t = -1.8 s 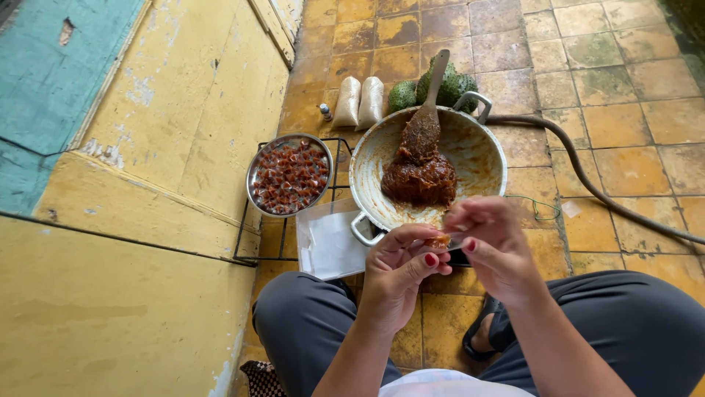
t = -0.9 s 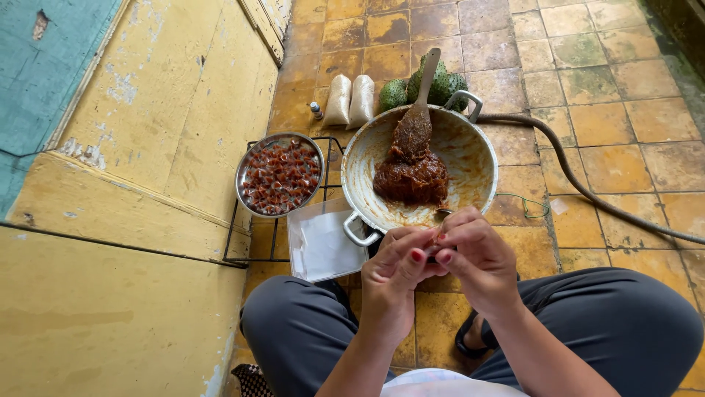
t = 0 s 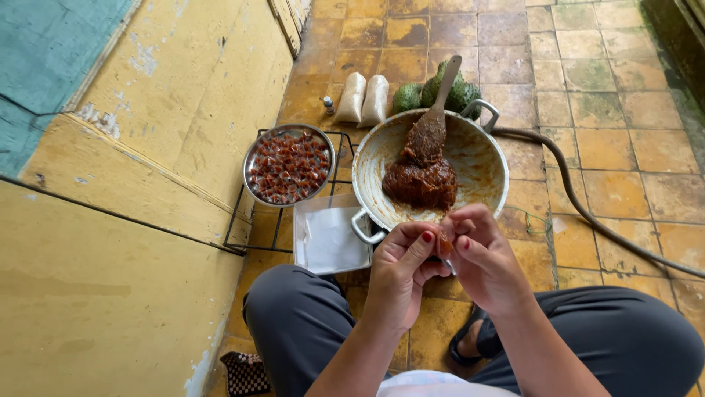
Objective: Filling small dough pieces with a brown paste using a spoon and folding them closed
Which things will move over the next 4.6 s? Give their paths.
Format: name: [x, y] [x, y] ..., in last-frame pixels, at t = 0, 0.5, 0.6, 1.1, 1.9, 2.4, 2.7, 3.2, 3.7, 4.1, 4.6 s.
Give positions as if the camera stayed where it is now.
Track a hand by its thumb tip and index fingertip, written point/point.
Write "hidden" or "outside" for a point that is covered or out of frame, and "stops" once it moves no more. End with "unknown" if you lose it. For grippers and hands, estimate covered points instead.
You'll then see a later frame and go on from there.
small clear wrapper filled with brown paste: [445, 247] [441, 235] [443, 235] [448, 233] [444, 236] [449, 236] [448, 234] [427, 226] [423, 222] [427, 225] [436, 229]
left hand: [428, 236]/[432, 233] [428, 236]/[430, 224] [432, 239]/[433, 228] [442, 248]/[440, 237] [437, 245]/[435, 233] [445, 249]/[442, 243] [446, 249]/[442, 244] [416, 228]/[418, 214] [412, 226]/[414, 210] [421, 230]/[419, 216] [430, 232]/[431, 229]
right hand: [461, 241]/[456, 220] [452, 244]/[451, 229] [450, 244]/[451, 232] [457, 247]/[455, 237] [459, 239]/[456, 236] [456, 248]/[458, 244] [455, 248]/[457, 243] [436, 228]/[436, 207] [433, 222]/[431, 219] [445, 230]/[434, 216] [445, 231]/[441, 226]

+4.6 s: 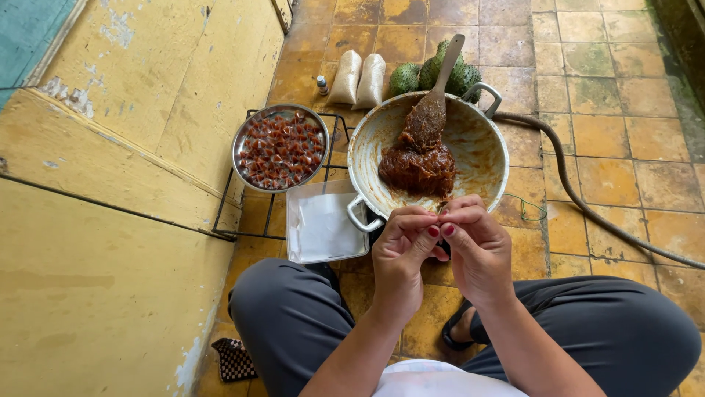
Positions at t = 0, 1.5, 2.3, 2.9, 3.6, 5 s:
empty clear plastic wrapper sheet: hidden hidden hidden [315, 211] [362, 237] [362, 246]
left hand: [433, 225]/[433, 221] [325, 241]/[328, 233] [334, 236]/[329, 237] [323, 214]/[320, 212] [349, 229]/[360, 227] [359, 232]/[359, 239]
right hand: [447, 223]/[444, 218] [471, 225]/[474, 219] [473, 218]/[476, 218] [471, 217]/[473, 216] [456, 212]/[454, 210] [447, 213]/[438, 205]

